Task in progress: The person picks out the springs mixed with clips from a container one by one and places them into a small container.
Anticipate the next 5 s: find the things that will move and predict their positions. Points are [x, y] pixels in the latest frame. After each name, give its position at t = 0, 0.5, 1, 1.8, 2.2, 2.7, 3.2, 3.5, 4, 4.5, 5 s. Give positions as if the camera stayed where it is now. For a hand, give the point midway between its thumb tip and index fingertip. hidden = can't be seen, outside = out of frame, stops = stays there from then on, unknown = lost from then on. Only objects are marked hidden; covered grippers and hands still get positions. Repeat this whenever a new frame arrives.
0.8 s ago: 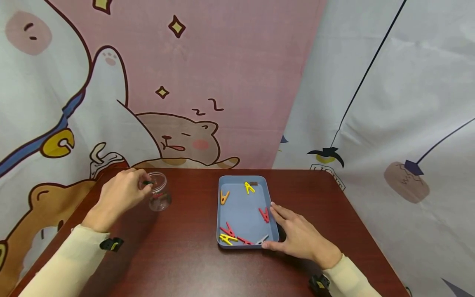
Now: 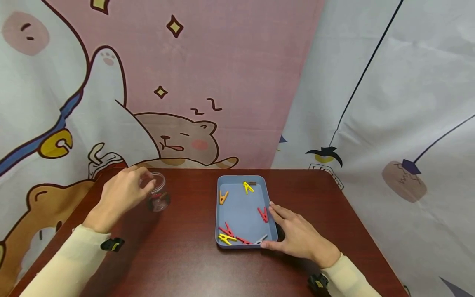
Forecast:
left hand: [157, 182] [173, 178] [198, 177] [236, 181] [248, 180] [255, 180] [260, 183] [260, 183] [257, 184] stops

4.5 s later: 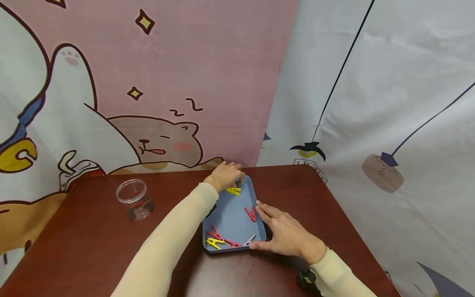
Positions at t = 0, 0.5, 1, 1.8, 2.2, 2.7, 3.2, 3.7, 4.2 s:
small dark metal spring: [238, 184] [238, 183] [236, 182] [223, 187] [212, 189] hidden hidden hidden hidden
left hand: [244, 186] [244, 186] [242, 186] [230, 189] [219, 191] [199, 190] [169, 188] [148, 187] [138, 189]

